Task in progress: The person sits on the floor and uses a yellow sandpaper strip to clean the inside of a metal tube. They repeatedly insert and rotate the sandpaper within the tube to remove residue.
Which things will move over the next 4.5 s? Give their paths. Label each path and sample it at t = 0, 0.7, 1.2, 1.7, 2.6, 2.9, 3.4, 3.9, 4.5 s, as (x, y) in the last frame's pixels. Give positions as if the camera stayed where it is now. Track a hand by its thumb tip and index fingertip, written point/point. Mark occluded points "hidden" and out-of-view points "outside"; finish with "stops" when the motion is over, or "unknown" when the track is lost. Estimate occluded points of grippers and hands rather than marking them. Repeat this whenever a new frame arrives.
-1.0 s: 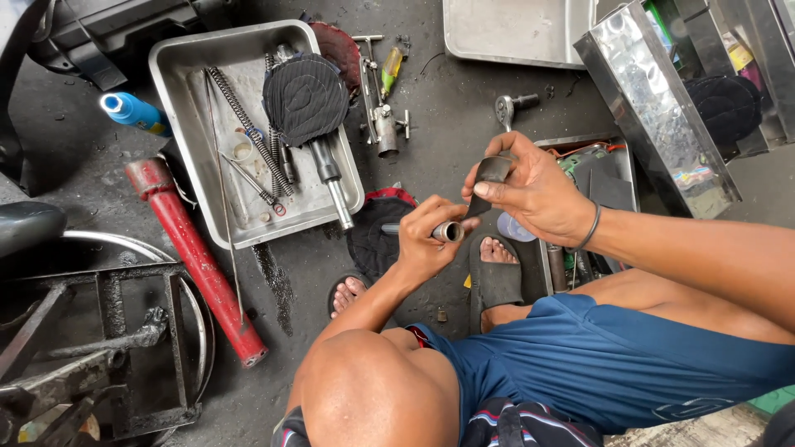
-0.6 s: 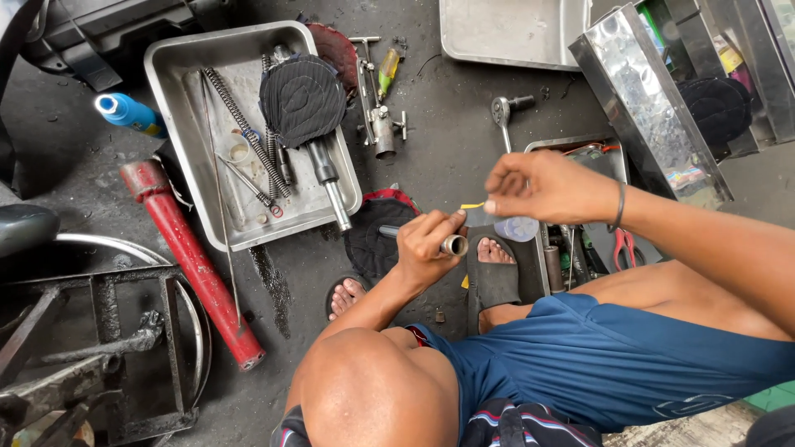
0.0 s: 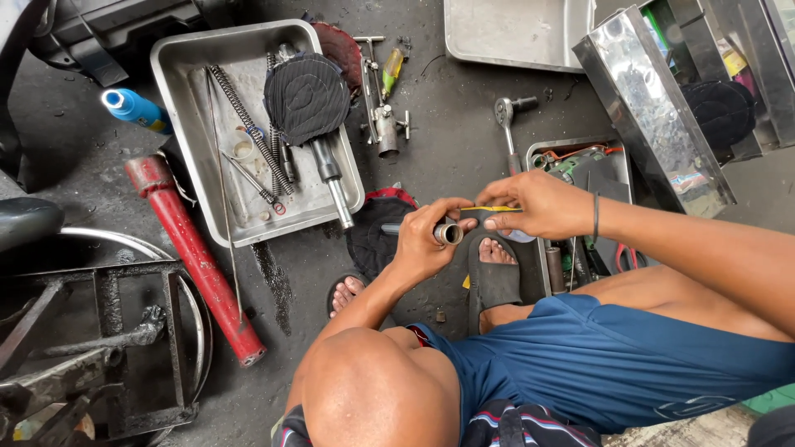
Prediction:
yellow-backed sandpaper strip: (489, 211) (487, 214) (488, 224) (498, 231) (523, 251) (535, 245) (512, 224) (489, 235) (486, 238)
left hand: (475, 224)/(471, 206) (480, 239)/(477, 212) (480, 238)/(471, 215) (477, 245)/(478, 227) (468, 230)/(471, 216) (481, 225)/(469, 214) (483, 241)/(480, 216) (485, 245)/(482, 215) (482, 241)/(486, 219)
right hand: (488, 223)/(481, 211) (486, 218)/(477, 227) (497, 234)/(500, 219) (519, 276)/(480, 252) (515, 242)/(508, 254) (531, 232)/(524, 248) (513, 238)/(488, 204) (503, 243)/(491, 239) (509, 247)/(483, 237)

